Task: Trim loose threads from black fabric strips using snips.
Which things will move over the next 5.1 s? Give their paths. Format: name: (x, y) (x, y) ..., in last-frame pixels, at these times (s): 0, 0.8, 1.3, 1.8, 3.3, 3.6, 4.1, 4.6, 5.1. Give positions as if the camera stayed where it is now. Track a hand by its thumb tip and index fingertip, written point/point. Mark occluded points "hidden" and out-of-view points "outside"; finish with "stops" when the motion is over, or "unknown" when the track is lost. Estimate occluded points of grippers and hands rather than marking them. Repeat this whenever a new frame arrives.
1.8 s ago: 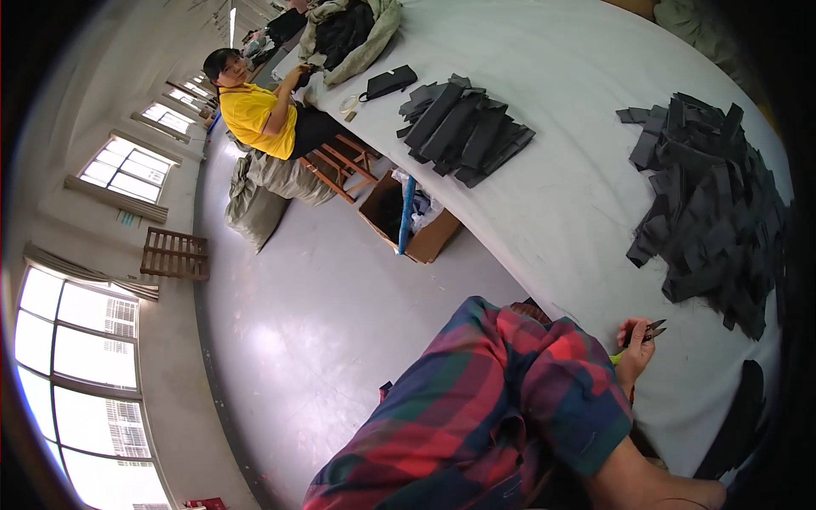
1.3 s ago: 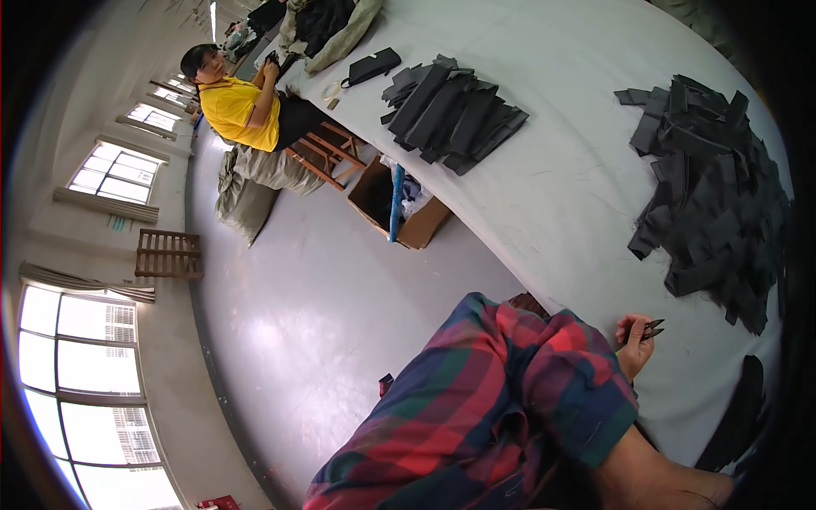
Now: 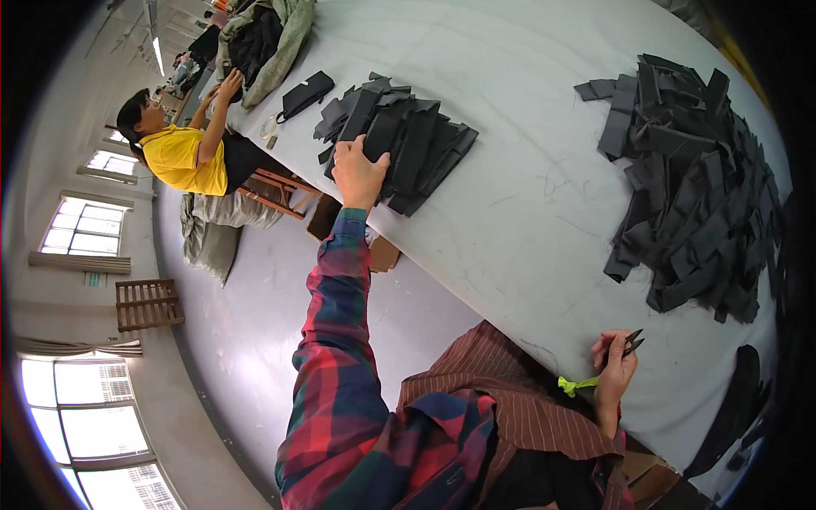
thread snips with neon yellow ribbon: (626, 347) (567, 226) (577, 255) (577, 276) (590, 344) (591, 340) (592, 337) (631, 324) (614, 346)
black fabric strip: (383, 131) (524, 199) (543, 230) (546, 254) (366, 113) hidden hidden hidden hidden
black fabric strip: hidden hidden hidden hidden hidden (379, 140) (402, 142) (609, 308) (590, 349)
left hand: (385, 157)/(362, 136) (500, 233)/(493, 194) (512, 262)/(510, 219) (512, 283)/(511, 240) (371, 123)/(371, 122) (373, 146)/(373, 145) (384, 144)/(389, 144) (602, 328)/(604, 331) (573, 276)/(579, 239)
right hand: (621, 335)/(606, 339) (567, 236)/(573, 221) (579, 264)/(588, 254) (575, 279)/(584, 275) (586, 345)/(594, 337) (587, 342)/(595, 334) (586, 338)/(595, 329) (589, 329)/(642, 284) (595, 342)/(590, 325)

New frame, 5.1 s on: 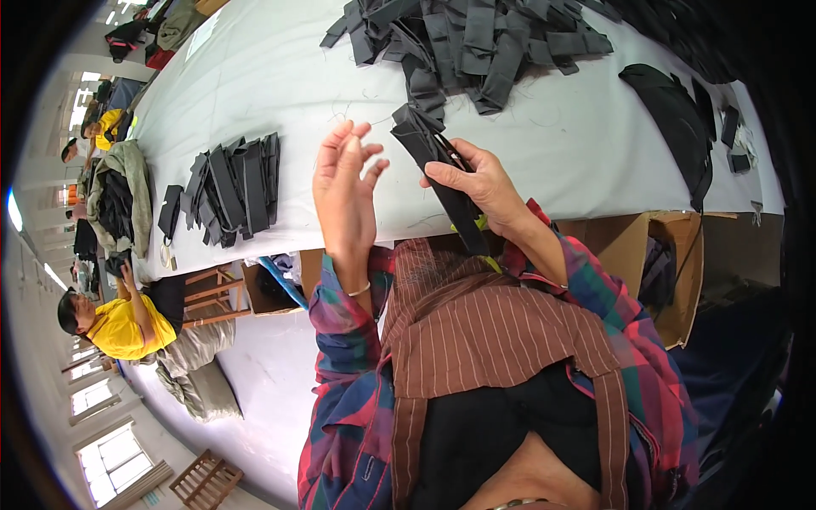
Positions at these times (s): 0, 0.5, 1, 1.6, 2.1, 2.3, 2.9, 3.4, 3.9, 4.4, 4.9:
thread snips with neon yellow ribbon: (456, 156) (466, 160) (474, 164) (445, 160) (445, 156) (454, 152) (500, 164) (511, 169) (508, 163) (514, 155) (507, 159)
black fabric strip: (440, 176) (438, 186) (421, 201) (420, 203) (419, 202) (418, 202) (194, 195) hidden hidden hidden hidden
black fabric strip: hidden hidden hidden hidden hidden hidden hidden hidden (302, 155) (302, 155) (285, 174)
left hand: (355, 143)/(349, 122) (451, 191)/(411, 143) (425, 187)/(401, 149) (426, 196)/(405, 150) (426, 192)/(405, 148) (425, 194)/(405, 150) (197, 189)/(173, 178) (315, 98)/(312, 90) (406, 74)/(403, 70) (387, 136)/(376, 116) (326, 195)/(325, 186)
right hand: (429, 165)/(426, 163) (434, 162)/(429, 178) (463, 168)/(458, 159) (442, 165)/(445, 154) (444, 162)/(444, 150) (451, 154)/(446, 145) (501, 167)/(498, 161) (502, 173)/(503, 163) (506, 168)/(503, 159) (511, 155)/(505, 149) (503, 163)/(501, 155)

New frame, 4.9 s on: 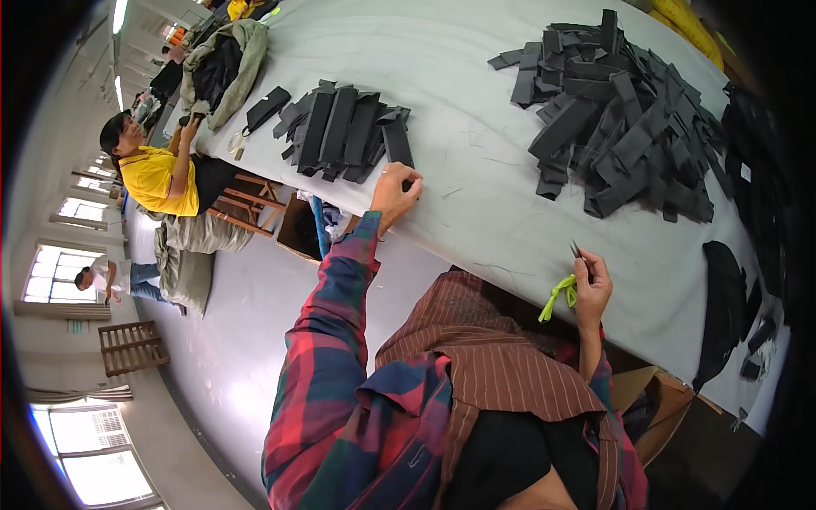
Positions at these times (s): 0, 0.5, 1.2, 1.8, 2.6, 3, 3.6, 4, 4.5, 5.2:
thread snips with neon yellow ribbon: (581, 259) (580, 262) (578, 263) (578, 257) (585, 261) (580, 263) (612, 181) (604, 167) (599, 190) (574, 245)
black fabric strip: (398, 150) (386, 134) (378, 140) stops
black fabric strip: (562, 129) (562, 129) (562, 129) (562, 129) (562, 129) (566, 115) (580, 162) (575, 161) (563, 179) (546, 246)
left hand: (418, 190)/(422, 182) (387, 170)/(383, 140) (478, 139)/(471, 110) (411, 280)/(405, 262) (554, 149)/(551, 127) (541, 127)/(552, 101) (538, 160)/(575, 144) (539, 163)/(576, 144) (539, 199)/(537, 168) (533, 244)/(541, 232)
right hand: (577, 260)/(579, 253) (575, 260)/(577, 255) (572, 261)/(575, 254) (573, 257)/(575, 249) (582, 263)/(579, 254) (576, 265)/(575, 256) (608, 178)/(606, 174) (595, 162)/(595, 162) (592, 188)/(593, 178) (569, 249)/(574, 237)

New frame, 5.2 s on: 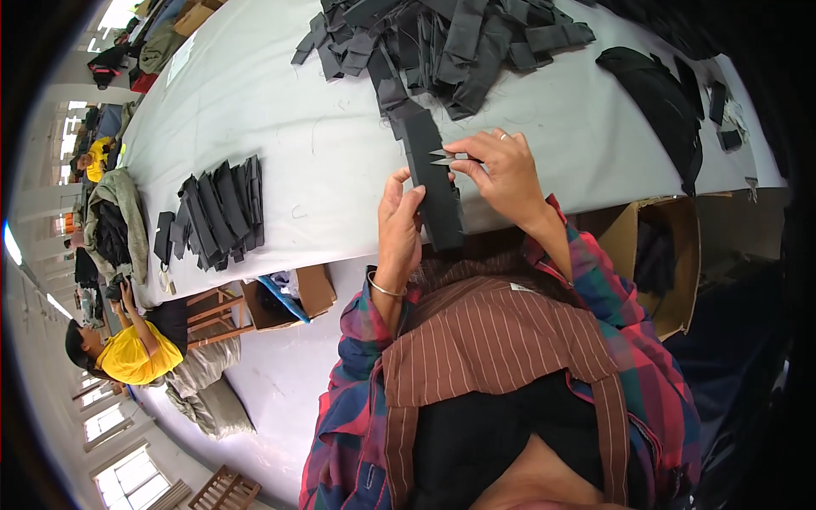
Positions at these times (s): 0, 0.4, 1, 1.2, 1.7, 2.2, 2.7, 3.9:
thread snips with neon yellow ribbon: (459, 157) (459, 159) (462, 165) (465, 165) (461, 138) (454, 175) (484, 197) (496, 158)
black fabric strip: (432, 178) (445, 199) (445, 202) (445, 202) (446, 208) (449, 207) (417, 197) (449, 230)
left hand: (421, 185)/(423, 168) (433, 211)/(431, 186) (437, 214)/(428, 189) (439, 213)/(427, 187) (439, 226)/(429, 195) (438, 223)/(436, 202) (405, 198)/(402, 193) (431, 223)/(440, 212)
right hand: (457, 164)/(454, 150) (455, 162)/(455, 151) (461, 171)/(462, 159) (462, 165)/(464, 156) (457, 142)/(460, 132) (451, 178)/(453, 170) (487, 206)/(480, 190) (472, 176)/(466, 139)

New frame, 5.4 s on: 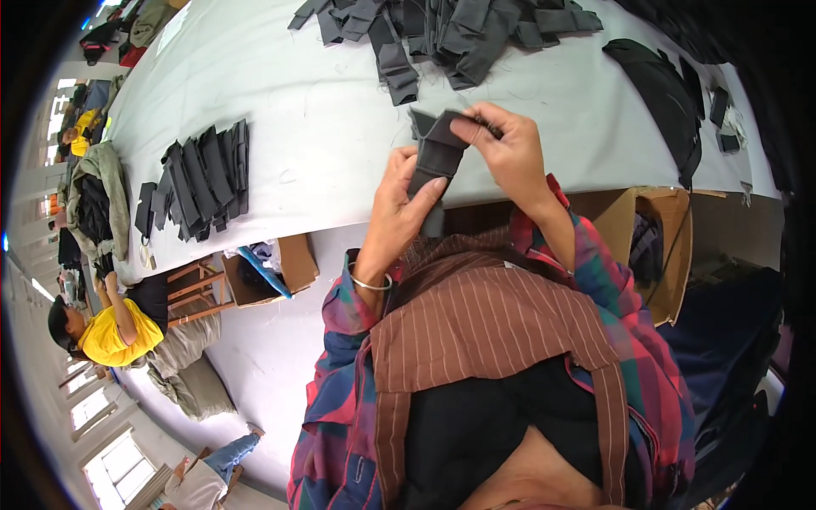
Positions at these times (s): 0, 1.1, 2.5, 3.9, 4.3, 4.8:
thread snips with neon yellow ribbon: (485, 125) (459, 164) (456, 167) (449, 159) (445, 166) (444, 167)
black fabric strip: (436, 159) (422, 178) (416, 186) (390, 134) (406, 141) (410, 148)
left hand: (440, 182)/(440, 165) (419, 172)/(418, 161) (420, 184)/(412, 176) (393, 184)/(386, 180) (405, 192)/(397, 180) (405, 191)/(402, 184)
right hand: (451, 134)/(453, 130) (461, 173)/(454, 155) (454, 180)/(455, 166) (444, 164)/(448, 152) (440, 173)/(448, 159) (440, 174)/(446, 162)

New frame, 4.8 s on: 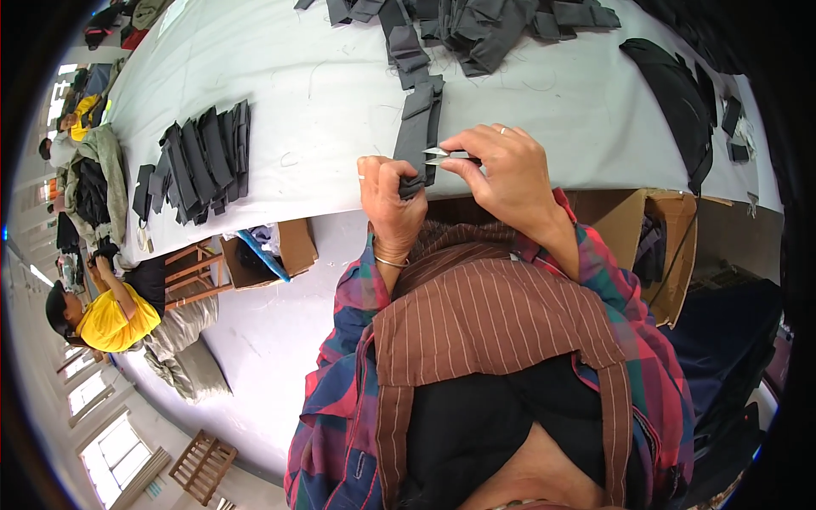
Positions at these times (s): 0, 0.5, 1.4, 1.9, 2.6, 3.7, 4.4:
thread snips with neon yellow ribbon: (453, 156) (457, 155) (445, 161) (470, 122) (445, 188) (492, 160) (471, 160)
black fabric strip: (417, 134) (419, 135) (424, 145) (400, 122) (418, 132) (408, 134) (403, 144)
left hand: (410, 178)/(408, 171) (415, 183)/(415, 178) (423, 185)/(422, 188) (401, 165)/(387, 177) (425, 162)/(423, 157) (422, 154)/(425, 155) (414, 152)/(418, 162)
right hand: (448, 162)/(455, 150) (451, 160)/(460, 150) (436, 165)/(446, 156) (458, 132)/(461, 110) (447, 184)/(438, 178) (481, 170)/(480, 154) (461, 168)/(463, 157)

